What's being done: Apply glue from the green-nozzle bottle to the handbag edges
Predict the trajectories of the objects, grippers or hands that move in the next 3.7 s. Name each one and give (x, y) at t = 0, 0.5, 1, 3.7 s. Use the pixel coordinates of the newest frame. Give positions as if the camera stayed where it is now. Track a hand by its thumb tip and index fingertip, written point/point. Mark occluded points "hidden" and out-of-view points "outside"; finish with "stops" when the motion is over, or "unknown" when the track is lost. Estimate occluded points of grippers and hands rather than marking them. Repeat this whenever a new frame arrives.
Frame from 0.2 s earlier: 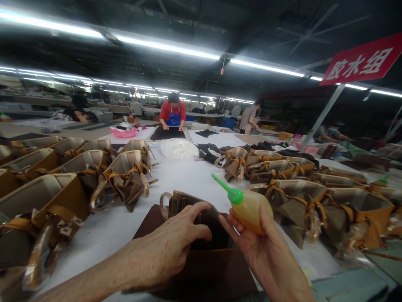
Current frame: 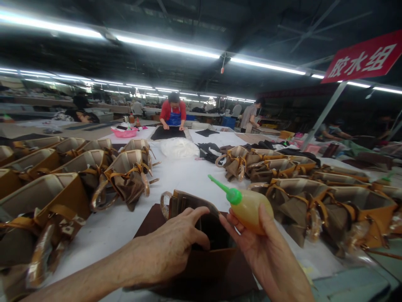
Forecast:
glue bottle with green nozzle: (251, 211) (251, 213) (247, 214) (283, 237)
tan handbag with olive lining: (200, 250) (192, 246) (185, 243) (180, 239)
right hand: (259, 203)/(244, 198) (257, 204)/(244, 197) (250, 208)/(241, 198) (281, 242)/(291, 219)

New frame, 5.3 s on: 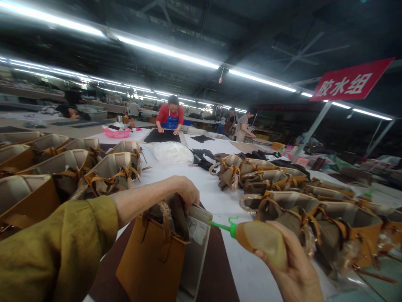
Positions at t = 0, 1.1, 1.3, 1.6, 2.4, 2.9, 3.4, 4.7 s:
glue bottle with green nozzle: (260, 241) (256, 263) (254, 275) (253, 295) (261, 268) (258, 290) outside (230, 267)
tan handbag with olive lining: (165, 255) (165, 265) (165, 268) (167, 267) (166, 270) (168, 271) (167, 272) (159, 295)
left hand: (185, 215)/(189, 216) (185, 220)/(191, 222) (185, 220)/(190, 222) (185, 220)/(191, 223) (184, 221)/(191, 223) (185, 224)/(191, 225) (186, 230)/(194, 232) (174, 268)/(186, 248)
right hand: (257, 247)/(267, 226) (256, 266)/(262, 247) (255, 282)/(261, 259) (252, 299)/(258, 274) (262, 274)/(272, 254) (259, 298)/(266, 275) outside/(248, 300) (231, 267)/(235, 249)

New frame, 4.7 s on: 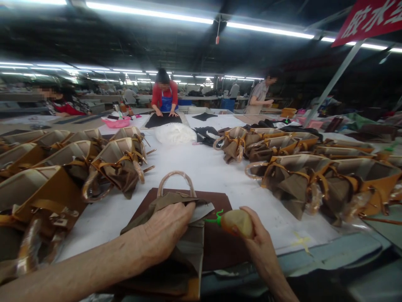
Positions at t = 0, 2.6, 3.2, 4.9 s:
glue bottle with green nozzle: (236, 224) (242, 246) (240, 256) (243, 273)
tan handbag with olive lining: (173, 247) (160, 258) (157, 274) (158, 280)
left hand: (184, 228)/(194, 212) (164, 255)/(183, 240) (162, 259)/(186, 239) (164, 260)/(189, 238)
right hand: (236, 224)/(241, 210) (246, 246)/(247, 236) (240, 254)/(245, 241) (240, 267)/(244, 252)

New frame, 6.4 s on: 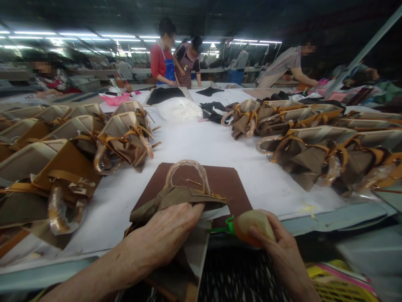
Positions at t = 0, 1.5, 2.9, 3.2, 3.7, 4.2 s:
glue bottle with green nozzle: (252, 227) (261, 260) (265, 273) (264, 277) (264, 290) (263, 270)
left hand: (179, 224)/(204, 209) (182, 227)/(204, 209) (188, 222)/(205, 210) stops
right hand: (253, 225)/(254, 215) (261, 261)/(259, 239) (268, 271)/(262, 250) (268, 270)/(261, 254) (267, 281)/(259, 264) (261, 267)/(266, 242)

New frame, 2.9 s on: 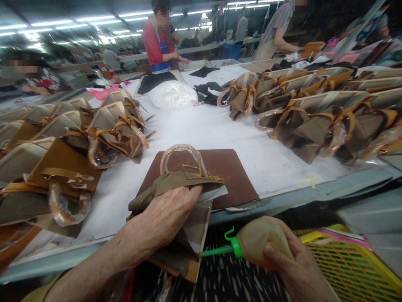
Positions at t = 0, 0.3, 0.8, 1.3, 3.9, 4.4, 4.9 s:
glue bottle with green nozzle: (263, 242) (262, 245) (262, 256) (260, 239) hidden (231, 102) (229, 113)
tan handbag with olive lining: (174, 225) (173, 225) (174, 223) (174, 225) hidden hidden (188, 164)
right hand: (264, 240)/(260, 222) (265, 239)/(259, 225) (264, 249)/(257, 234) (257, 237)/(264, 215) unknown

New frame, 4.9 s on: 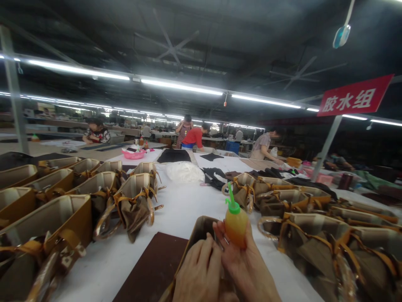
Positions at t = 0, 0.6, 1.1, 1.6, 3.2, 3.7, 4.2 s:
glue bottle with green nozzle: (236, 226) (245, 230) (281, 251) (280, 254) (256, 250) (260, 248) (288, 260)
tan handbag with olive lining: (198, 268) (197, 272) (200, 288) hidden outside (211, 296) (217, 287)
left hand: outside/(221, 261) (210, 269)/(209, 269) (201, 250)/(202, 261) unknown
right hand: (245, 220)/(232, 221) (250, 224)/(238, 223) (287, 247)/(267, 241) (286, 247)/(264, 242) (266, 239)/(244, 241) (281, 242)/(247, 239) (296, 247)/(272, 248)

